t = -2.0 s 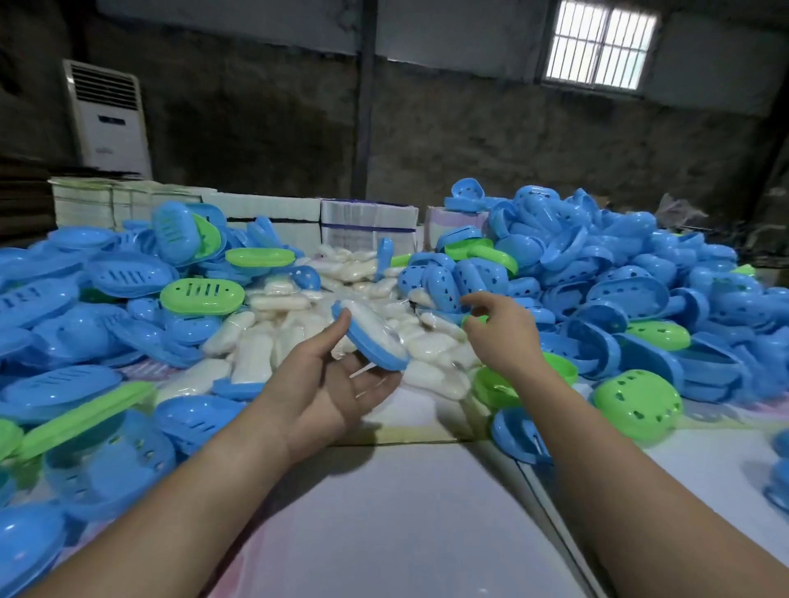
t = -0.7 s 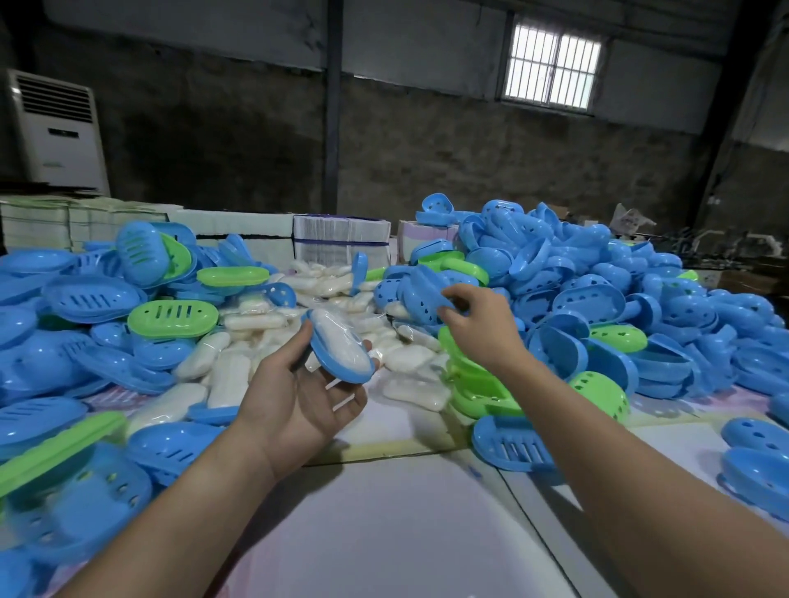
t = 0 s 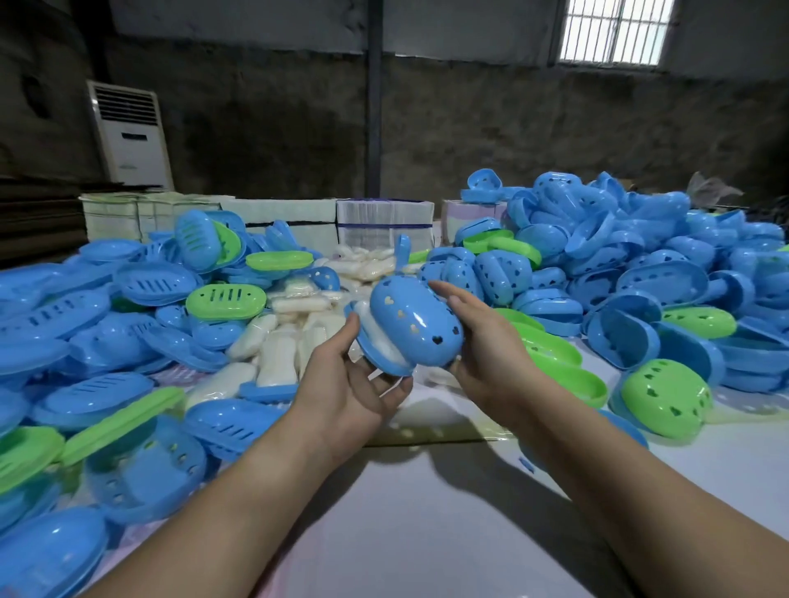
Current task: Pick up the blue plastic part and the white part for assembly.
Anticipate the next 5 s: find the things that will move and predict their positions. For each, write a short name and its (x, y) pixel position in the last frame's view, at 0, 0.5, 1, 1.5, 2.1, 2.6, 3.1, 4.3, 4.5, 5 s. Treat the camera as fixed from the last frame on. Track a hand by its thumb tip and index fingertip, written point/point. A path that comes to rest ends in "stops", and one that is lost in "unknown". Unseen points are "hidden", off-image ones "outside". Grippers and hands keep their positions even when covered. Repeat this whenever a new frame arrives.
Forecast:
blue slotted soap dish base: (377, 351) (370, 338) (381, 335) (378, 318) (391, 329) (395, 339) (393, 343) (390, 333) stops
white wrapped soap bar: (376, 333) (378, 330) (388, 322) hidden hidden (409, 328) (409, 349) hidden hidden hidden
blue perforated soap dish lid: (417, 319) (405, 336) (412, 320) (407, 326) (411, 332) (434, 310) (419, 327) (407, 330) stops
left hand: (367, 310)/(388, 320) (374, 312)/(384, 308) (384, 317)/(373, 296) (398, 323)/(382, 292) (407, 334)/(392, 300) (403, 322)/(398, 298) (401, 322)/(399, 301) (402, 322)/(386, 292) (404, 324)/(389, 293) (411, 327)/(387, 289)
right hand: (447, 297)/(423, 282) (399, 327)/(395, 310) (407, 312)/(411, 286) (405, 319)/(405, 286) (413, 330)/(406, 295) (436, 298)/(425, 276) (414, 315)/(407, 289) (407, 322)/(406, 291) (407, 325)/(404, 291) (407, 333)/(401, 291)

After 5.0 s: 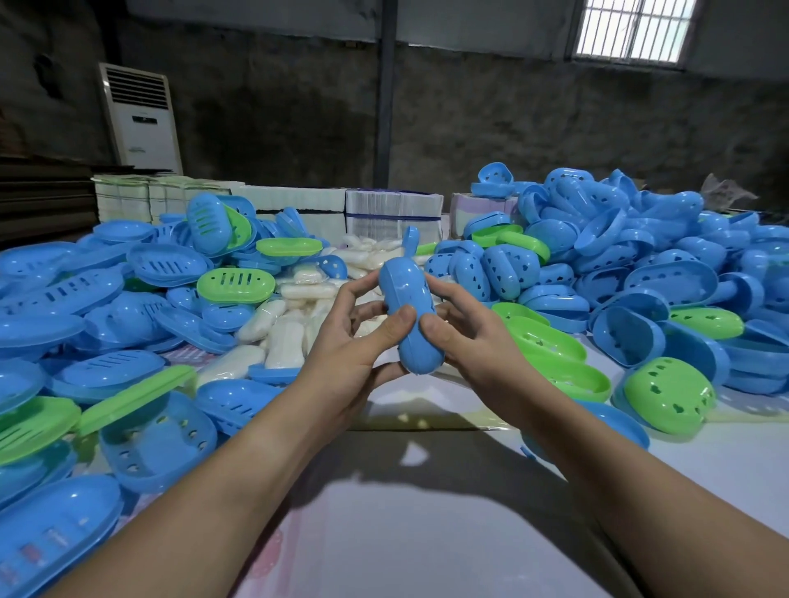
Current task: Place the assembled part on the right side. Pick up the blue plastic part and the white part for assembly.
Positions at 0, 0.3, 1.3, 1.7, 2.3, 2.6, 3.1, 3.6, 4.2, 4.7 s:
blue slotted soap dish base: (401, 316) (399, 322) outside outside outside outside hidden hidden hidden hidden
blue perforated soap dish lid: (417, 314) (416, 320) outside outside outside outside hidden hidden hidden hidden
blue slotted soap dish base: (194, 329) (194, 329) (194, 329) (194, 329) (194, 329) (194, 329) (194, 329) (220, 305) (252, 276) (351, 301)
white wrapped soap bar: hidden hidden (481, 368) (481, 368) (481, 368) (481, 368) (481, 368) (481, 368) (481, 368) (463, 361)
right hand: (416, 320)/(411, 279) (411, 339)/(407, 290) outside outside (645, 299)/(634, 289) (434, 303)/(426, 294) (394, 363)/(374, 353) (383, 370)/(364, 363) (389, 364)/(376, 363) (438, 358)/(435, 323)

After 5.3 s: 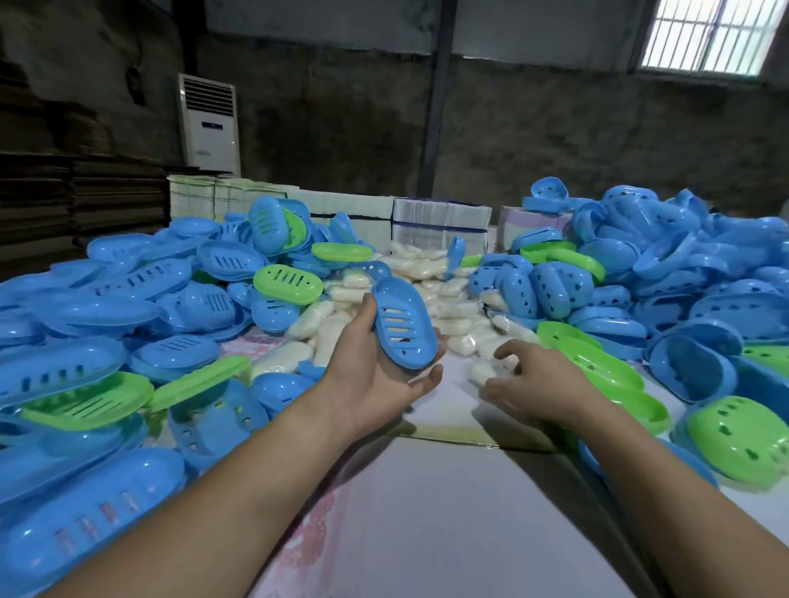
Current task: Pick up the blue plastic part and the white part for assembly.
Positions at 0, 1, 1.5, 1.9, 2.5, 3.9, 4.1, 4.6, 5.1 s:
blue slotted soap dish base: (403, 322) (452, 351) (446, 348) (437, 335) (457, 350) (432, 332) (437, 332) (432, 326) (433, 325)
white wrapped soap bar: (489, 371) (453, 327) (451, 332) (439, 319) (463, 334) (439, 316) (446, 317) (439, 312) (441, 310)
blue perforated soap dish lid: hidden hidden hidden hidden hidden (473, 298) (466, 302) stops
left hand: (376, 291)/(426, 312) (454, 329)/(448, 308) (437, 316)/(459, 324) (417, 301)/(452, 314) (439, 312)/(476, 330) (421, 301)/(448, 309) (426, 303)/(441, 294) (425, 301)/(434, 291) (426, 303)/(433, 290)
right hand: (485, 387)/(492, 353) (450, 337)/(448, 313) (471, 318)/(461, 314) (562, 335)/(565, 310) (672, 349)/(665, 341) (482, 288)/(488, 260) (461, 305)/(475, 266) (453, 316)/(476, 271) (464, 305)/(483, 266)

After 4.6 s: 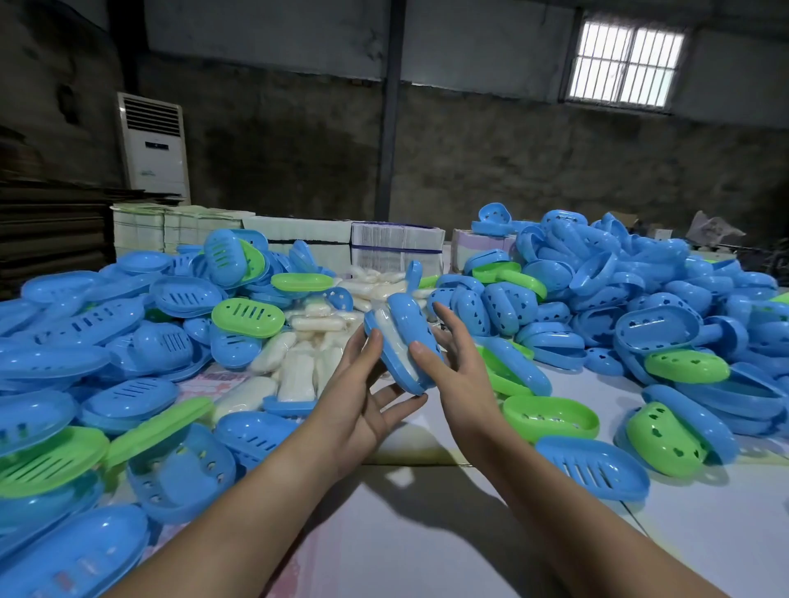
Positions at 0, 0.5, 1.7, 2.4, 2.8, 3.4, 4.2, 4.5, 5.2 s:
blue slotted soap dish base: (392, 355) (393, 354) (398, 359) (401, 358) (407, 369) (399, 358) (401, 359) (411, 367) (397, 359)
white wrapped soap bar: (397, 344) (399, 341) hidden (410, 349) (417, 361) (414, 360) (411, 357) (423, 369) hidden
blue perforated soap dish lid: (415, 335) (420, 335) (414, 356) (427, 352) (431, 349) (416, 353) (427, 353) (425, 338) (417, 354)
left hand: (384, 333)/(392, 321) (385, 335)/(391, 320) (404, 348)/(403, 334) (401, 339)/(412, 329) (411, 346)/(421, 339) (399, 338)/(408, 326) (397, 337)/(408, 329) (411, 346)/(421, 337) (400, 336)/(405, 328)
right hand: (410, 345)/(429, 302) (420, 334)/(435, 296) (410, 370)/(410, 324) (418, 355)/(415, 315) (424, 346)/(420, 312) (414, 361)/(411, 314) (427, 354)/(418, 315) (420, 343)/(419, 309) (407, 357)/(412, 319)

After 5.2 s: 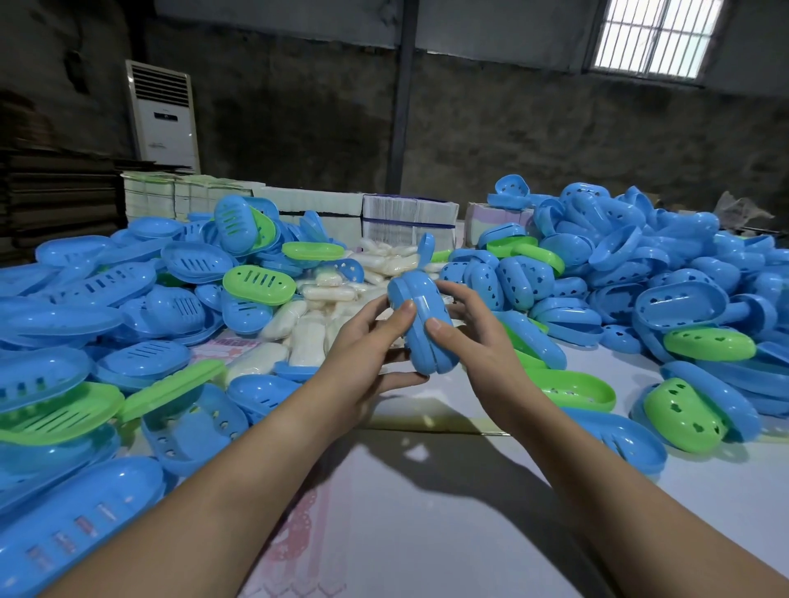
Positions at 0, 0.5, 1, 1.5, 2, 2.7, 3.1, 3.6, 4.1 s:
white wrapped soap bar: hidden hidden hidden hidden hidden hidden (421, 322) (429, 340) (426, 341)
blue perforated soap dish lid: (432, 321) (425, 320) (428, 325) (431, 320) (425, 319) (428, 317) (437, 312) (451, 313) (435, 317)
left hand: (414, 301)/(418, 295) (416, 305)/(412, 295) (418, 314)/(417, 297) (417, 306)/(421, 300) (414, 304)/(417, 296) (414, 302)/(419, 296) (412, 301)/(426, 296) (421, 310)/(435, 315) (412, 301)/(428, 299)
right hand: (421, 322)/(426, 285) (420, 330)/(427, 288) (425, 334)/(425, 290) (426, 324)/(427, 285) (422, 329)/(427, 289) (421, 323)/(424, 279) (432, 316)/(426, 281) (449, 310)/(435, 275) (431, 319)/(427, 280)

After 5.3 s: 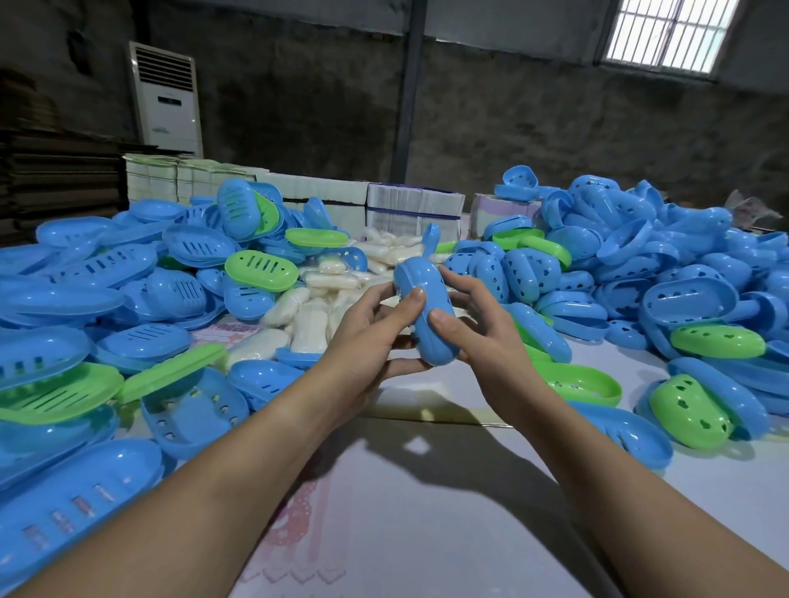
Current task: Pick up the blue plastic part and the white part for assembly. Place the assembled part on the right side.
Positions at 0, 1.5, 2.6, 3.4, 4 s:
blue slotted soap dish base: (417, 312) (423, 316) hidden hidden outside
blue perforated soap dish lid: (432, 308) (440, 313) hidden hidden outside

